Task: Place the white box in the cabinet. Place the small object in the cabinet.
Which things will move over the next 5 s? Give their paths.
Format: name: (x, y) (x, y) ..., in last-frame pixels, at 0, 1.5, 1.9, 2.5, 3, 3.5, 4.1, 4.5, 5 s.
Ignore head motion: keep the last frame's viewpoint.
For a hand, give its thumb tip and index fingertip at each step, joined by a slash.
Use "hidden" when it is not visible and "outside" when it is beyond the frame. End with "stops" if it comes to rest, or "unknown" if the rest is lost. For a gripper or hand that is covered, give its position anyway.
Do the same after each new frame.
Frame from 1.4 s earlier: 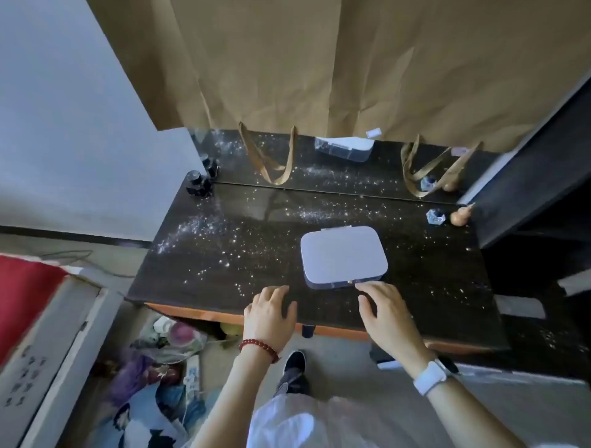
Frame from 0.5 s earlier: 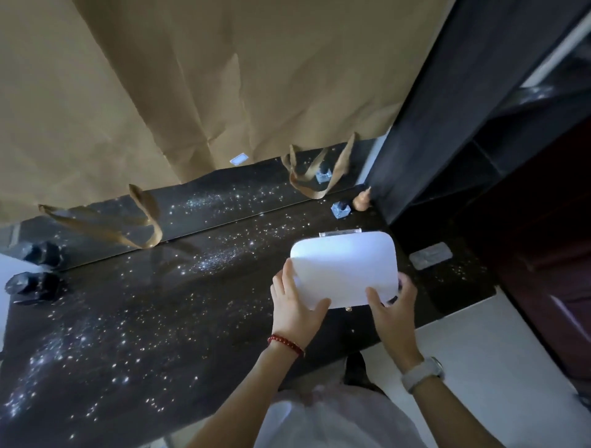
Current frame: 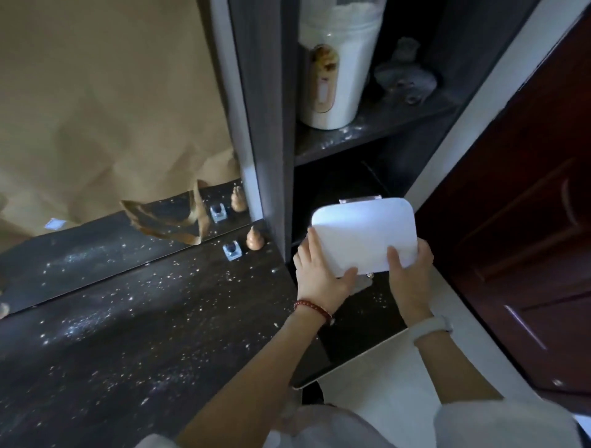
white box with clasp: (364, 236) (353, 184) stops
small orange gourd: (255, 239) hidden (254, 287) (336, 283) (376, 276) (381, 270) (304, 221) (303, 212) (303, 212)
small clear glass bottle with dark cap: (232, 250) (232, 250) (235, 250) (292, 273) (323, 226) hidden hidden hidden hidden
left hand: (356, 266)/(312, 224) (204, 309)/(199, 294) (237, 261)/(224, 231) (299, 276)/(291, 255) (329, 230)/(319, 218) (311, 218)/(290, 198) (284, 247)/(270, 227) (288, 235)/(272, 215) (307, 298)/(283, 278)
right hand: (390, 246)/(413, 234) (253, 249)/(247, 239) (250, 288)/(246, 276) (325, 287)/(339, 265) (370, 278)/(385, 257) (380, 270)/(389, 252) (307, 220)/(306, 206) (303, 224)/(305, 190) (354, 306)/(349, 283)

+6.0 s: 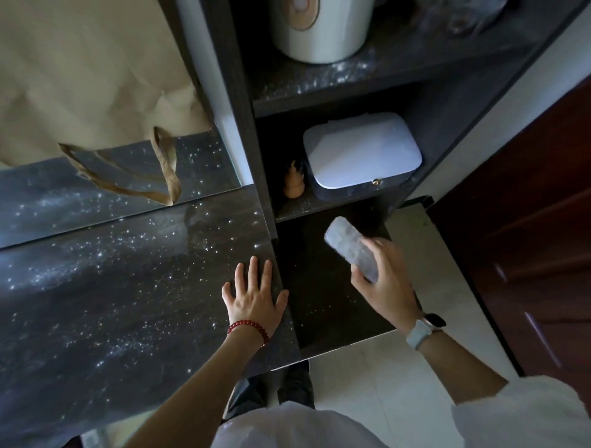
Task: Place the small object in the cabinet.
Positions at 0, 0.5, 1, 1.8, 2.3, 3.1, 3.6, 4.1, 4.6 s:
flat translucent plastic case: (352, 248) (376, 132) (386, 143) stops
black ink bottle: hidden hidden outside outside outside outside (338, 345) (358, 193) (339, 151)
left hand: (286, 286)/(266, 257) (285, 288)/(266, 255) (225, 314)/(213, 282) outside outside outside (255, 312)/(257, 279) (272, 170)/(233, 124) (275, 172)/(242, 125)
right hand: (352, 265)/(360, 236) (375, 150)/(388, 139) (264, 312)/(265, 289) outside outside outside (317, 357)/(346, 308) (342, 203)/(370, 154) (329, 171)/(351, 129)

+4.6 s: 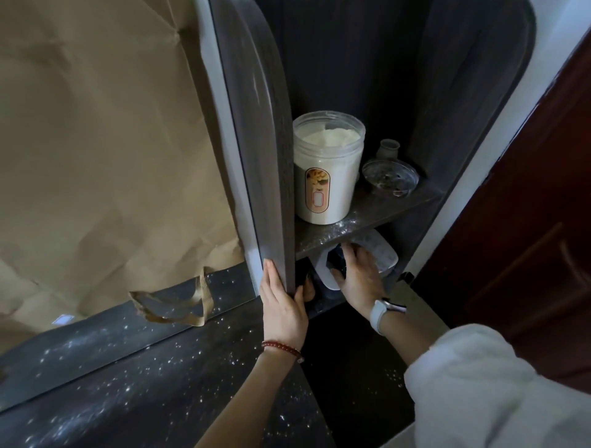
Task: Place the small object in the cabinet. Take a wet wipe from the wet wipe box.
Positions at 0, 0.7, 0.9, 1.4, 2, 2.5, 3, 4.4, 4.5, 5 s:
left hand: (298, 285)/(273, 257) (428, 440)/(394, 389) outside outside unknown
right hand: (334, 275)/(343, 243) outside outside unknown

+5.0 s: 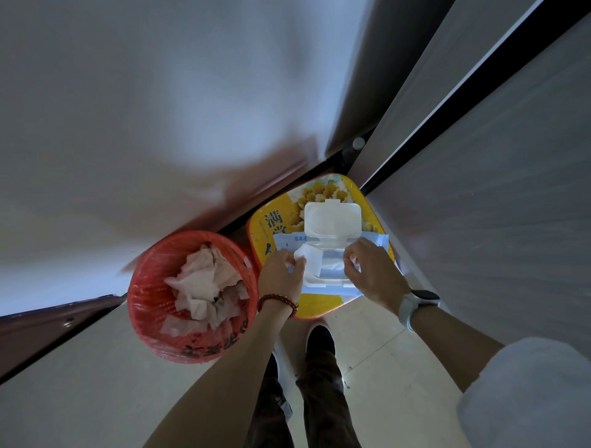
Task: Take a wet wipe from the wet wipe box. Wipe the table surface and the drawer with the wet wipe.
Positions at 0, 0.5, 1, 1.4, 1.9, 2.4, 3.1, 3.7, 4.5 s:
white wet wipe: hidden hidden hidden (337, 254) (340, 249) (393, 233) hidden hidden hidden
left hand: (301, 254)/(296, 265) (301, 254)/(297, 265) (300, 254)/(297, 266) (300, 254)/(296, 267) (302, 255)/(298, 266) (333, 265)/(278, 191) unknown
right hand: (344, 257)/(346, 258) (337, 264)/(338, 265) (335, 277)/(334, 267) (348, 252)/(349, 247) (363, 236)/(354, 234) (423, 177)/(439, 234) unknown

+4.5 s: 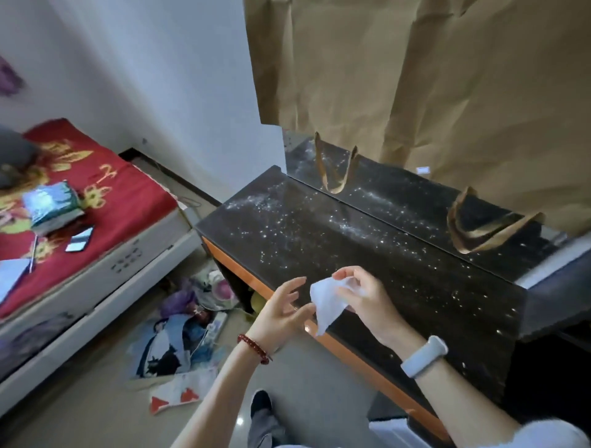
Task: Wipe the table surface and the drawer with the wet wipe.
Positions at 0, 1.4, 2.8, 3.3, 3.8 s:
white wet wipe: (330, 300) (279, 183) (275, 170) (238, 202) (216, 219)
left hand: (315, 307)/(312, 282) (216, 214)/(215, 214) (212, 210)/(216, 216) (202, 217)/(212, 218) (198, 219)/(206, 221)
right hand: (338, 289)/(332, 281) (266, 188)/(279, 180) (260, 177)/(272, 170) (233, 218)/(231, 208) (207, 235)/(209, 223)

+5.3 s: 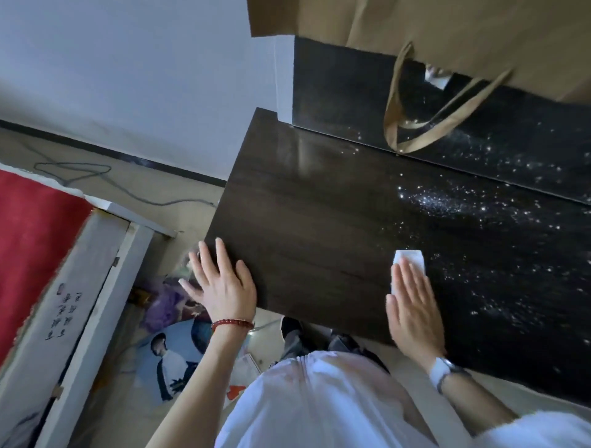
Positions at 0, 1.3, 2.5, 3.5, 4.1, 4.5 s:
white wet wipe: (409, 265) outside outside outside outside (488, 191)
left hand: (238, 262)/(220, 243) (495, 334)/(466, 293) (500, 340)/(476, 306) (428, 262)/(408, 238) (397, 263)/(378, 239) (416, 261)/(379, 237)
right hand: (390, 290)/(397, 266) outside outside (584, 228)/outside outside (473, 210)/(472, 189)

